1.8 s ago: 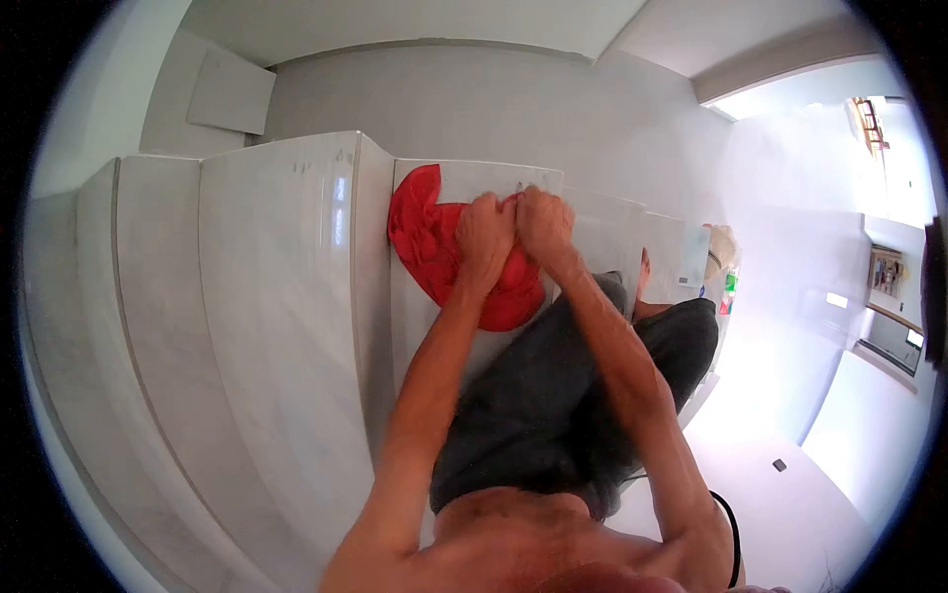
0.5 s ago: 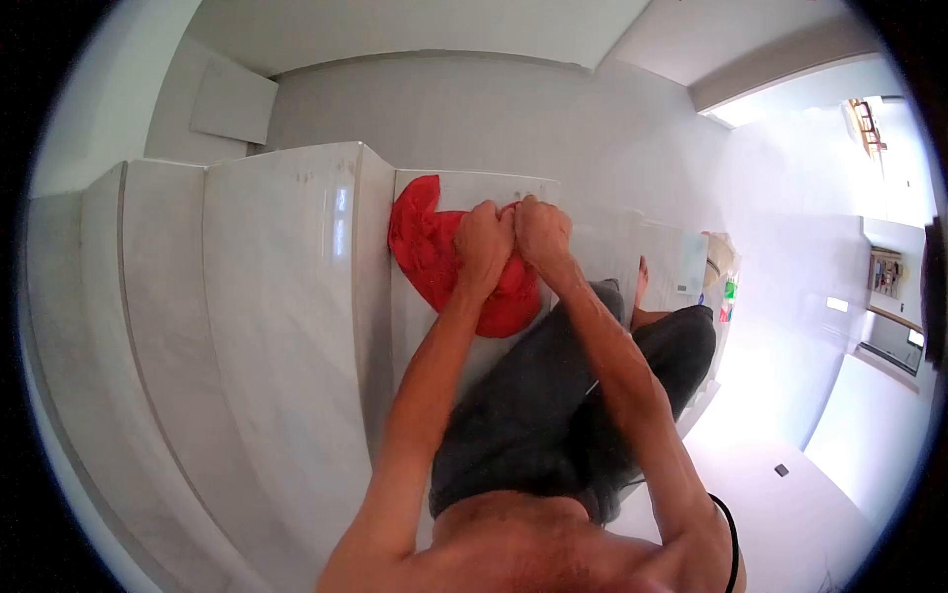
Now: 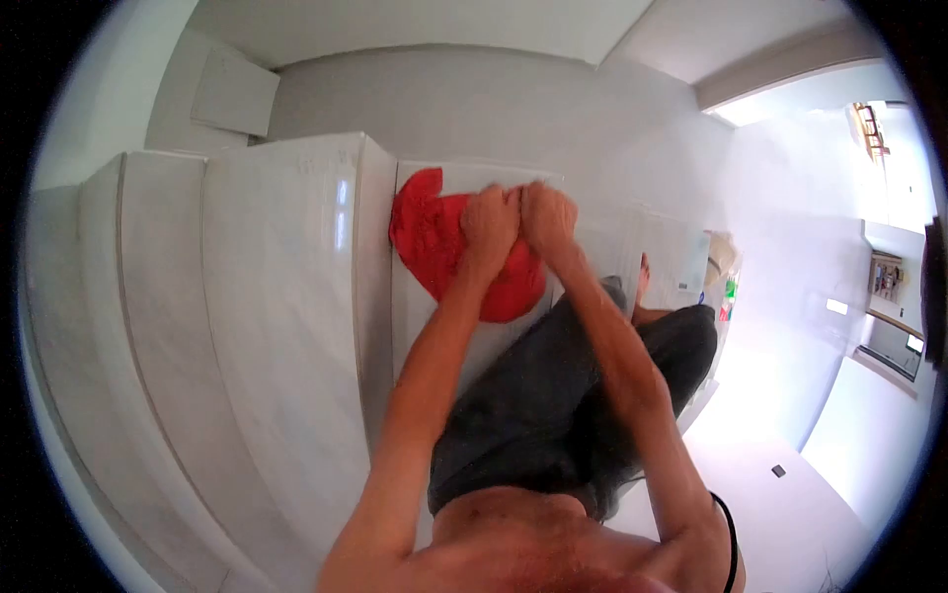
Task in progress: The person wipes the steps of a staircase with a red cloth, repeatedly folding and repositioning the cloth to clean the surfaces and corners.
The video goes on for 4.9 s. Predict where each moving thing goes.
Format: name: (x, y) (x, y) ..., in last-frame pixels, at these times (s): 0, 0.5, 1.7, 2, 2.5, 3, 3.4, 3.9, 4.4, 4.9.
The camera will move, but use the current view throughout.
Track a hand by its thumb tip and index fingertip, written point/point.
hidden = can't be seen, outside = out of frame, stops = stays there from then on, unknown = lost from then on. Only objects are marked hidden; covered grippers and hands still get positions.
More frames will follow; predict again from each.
left hand: (515, 190)/(500, 202) (516, 197)/(500, 208) (514, 203)/(499, 213) (516, 181)/(500, 192) (511, 222)/(509, 215) (530, 229)/(529, 211) (533, 218)/(535, 209) (526, 213)/(525, 214) (518, 212)/(520, 215) (518, 203)/(501, 207)
right hand: (524, 199)/(532, 207) (526, 195)/(530, 197) (523, 207)/(530, 212) (525, 179)/(532, 182) (537, 222)/(533, 219) (548, 221)/(544, 207) (549, 218)/(545, 203) (542, 213)/(538, 207) (536, 219)/(533, 211) (528, 202)/(538, 207)

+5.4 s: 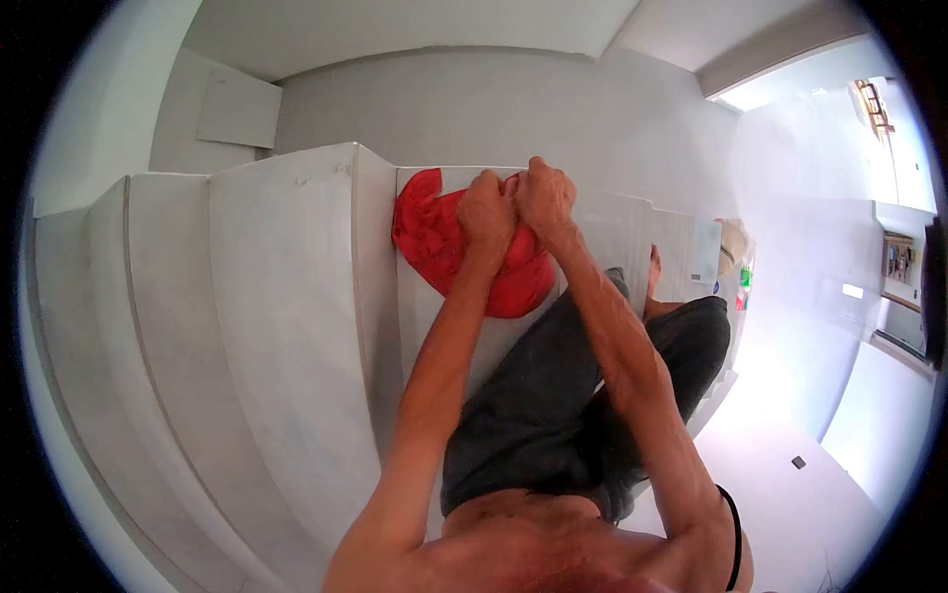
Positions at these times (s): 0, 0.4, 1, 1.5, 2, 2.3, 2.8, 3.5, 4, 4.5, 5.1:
left hand: (513, 180)/(497, 190) (518, 224)/(504, 226) (513, 185)/(500, 193) (508, 219)/(498, 226) (526, 187)/(511, 193) (529, 204)/(512, 210) (523, 192)/(507, 200) (521, 179)/(506, 188) (522, 191)/(506, 201) (532, 183)/(516, 189) (540, 192)/(521, 199)
right hand: (521, 173)/(533, 177) (533, 220)/(543, 227) (524, 181)/(534, 182) (530, 217)/(535, 221) (540, 190)/(548, 195) (539, 198)/(549, 206) (535, 192)/(542, 201) (534, 175)/(539, 187) (533, 195)/(541, 209) (545, 185)/(549, 201) (549, 200)/(552, 208)

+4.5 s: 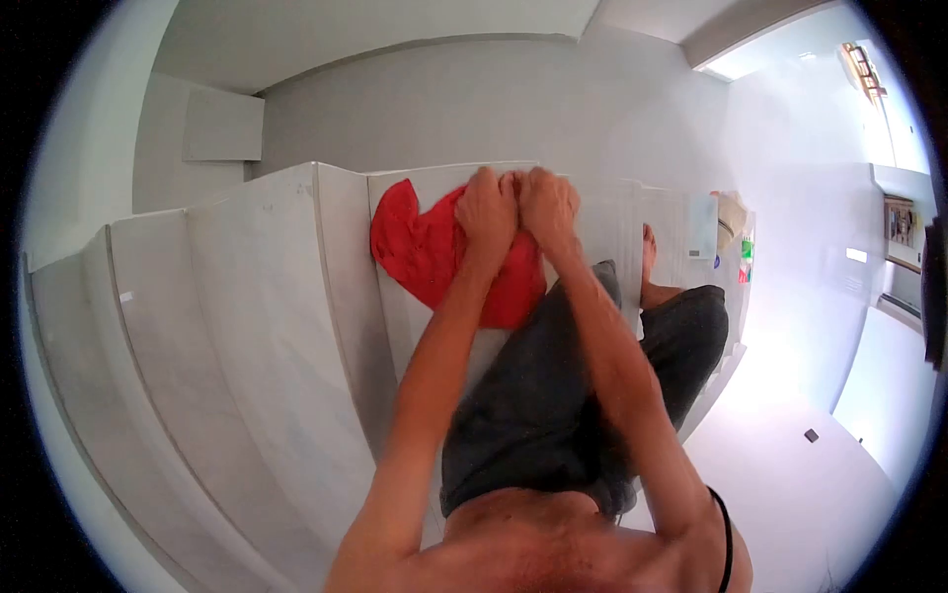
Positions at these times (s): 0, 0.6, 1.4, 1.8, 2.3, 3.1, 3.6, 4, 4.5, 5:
left hand: (510, 179)/(494, 187) (519, 187)/(501, 196) (505, 217)/(494, 224) (492, 219)/(489, 217) (497, 223)/(486, 225) (502, 188)/(493, 190) (507, 194)/(496, 200) (506, 190)/(496, 199) (507, 176)/(493, 179) (510, 182)/(501, 187)
right hand: (524, 179)/(531, 195) (529, 194)/(534, 202) (521, 216)/(529, 225) (524, 213)/(528, 217) (508, 226)/(513, 229) (538, 223)/(542, 225) (532, 214)/(538, 217) (527, 221)/(528, 224) (526, 212)/(526, 219) (522, 229)/(523, 228)

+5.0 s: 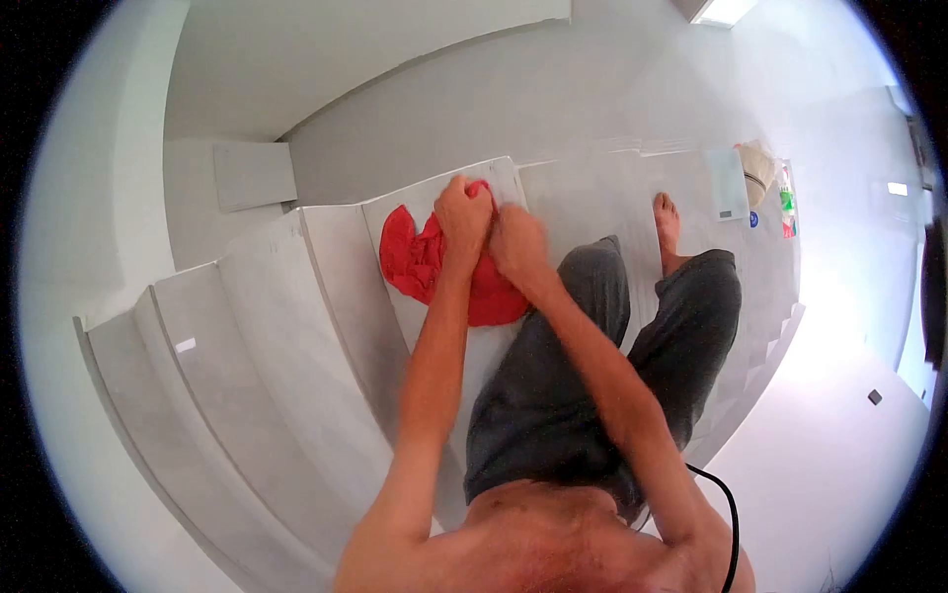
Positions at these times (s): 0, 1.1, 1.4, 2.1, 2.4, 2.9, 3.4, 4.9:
left hand: (474, 181)/(468, 187) (460, 175)/(448, 180) (463, 178)/(451, 185) (469, 190)/(458, 197) (464, 189)/(457, 198) (468, 190)/(459, 195) (463, 180)/(456, 188) (457, 167)/(450, 173)
right hand: (496, 223)/(499, 222) (478, 214)/(482, 209) (482, 220)/(486, 216) (489, 224)/(492, 222) (488, 231)/(492, 228) (488, 230)/(494, 228) (484, 223)/(488, 217) (487, 207)/(489, 204)

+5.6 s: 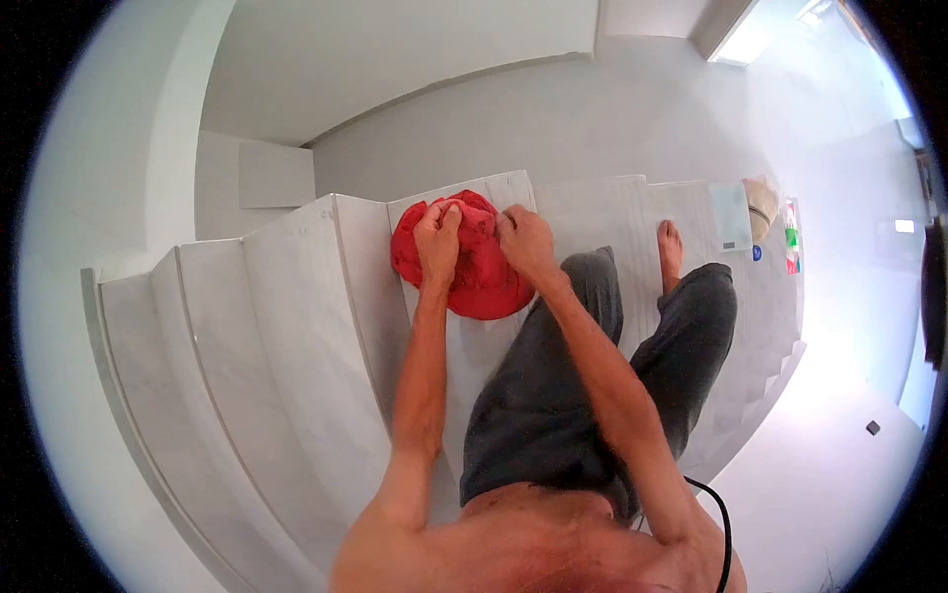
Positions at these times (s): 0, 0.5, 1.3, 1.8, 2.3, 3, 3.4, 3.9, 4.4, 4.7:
red cloth: (467, 256) (465, 259) (469, 266) (469, 269) (470, 268) (438, 256) (438, 246) (437, 268) (440, 252) (441, 255)
left hand: (453, 207)/(458, 205) (458, 205)/(462, 208) (482, 234)/(478, 228) (474, 218)/(472, 214) (482, 203)/(479, 200) (486, 198)/(479, 201) (484, 178)/(476, 183) (484, 219)/(477, 221) (483, 185)/(476, 190) (486, 201)/(480, 204)
right hand: (498, 217)/(505, 220) (488, 222)/(495, 221) (499, 215)/(501, 221) (490, 234)/(497, 233) (492, 229)/(496, 231) (501, 230)/(504, 233) (496, 218)/(499, 221) (492, 253)/(496, 253) (499, 222)/(500, 227) (499, 237)/(502, 240)

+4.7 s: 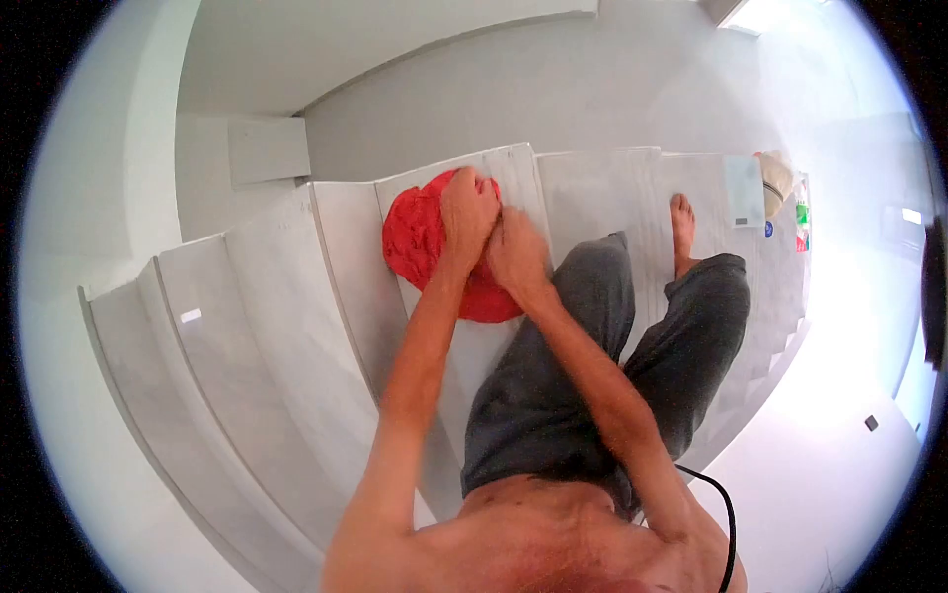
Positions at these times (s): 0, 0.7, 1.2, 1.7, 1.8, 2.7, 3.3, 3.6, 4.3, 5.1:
red cloth: (436, 242) (434, 240) (436, 238) (434, 235) (433, 233) (435, 232) (431, 233) (435, 230) (454, 227) (453, 224)
left hand: (485, 179)/(478, 183) (485, 182)/(478, 187) (484, 166)/(478, 170) (478, 158)/(471, 162) (477, 158)/(471, 162) (477, 162)/(470, 166) (474, 161)/(467, 164) (477, 149)/(470, 153) (507, 161)/(499, 164) (506, 163)/(498, 168)
right hand: (501, 221)/(504, 223) (499, 225)/(503, 225) (504, 215)/(506, 211) (504, 214)/(507, 210) (502, 213)/(506, 209) (502, 216)/(506, 205) (501, 213)/(503, 205) (501, 215)/(506, 207) (528, 216)/(529, 213) (523, 216)/(528, 212)

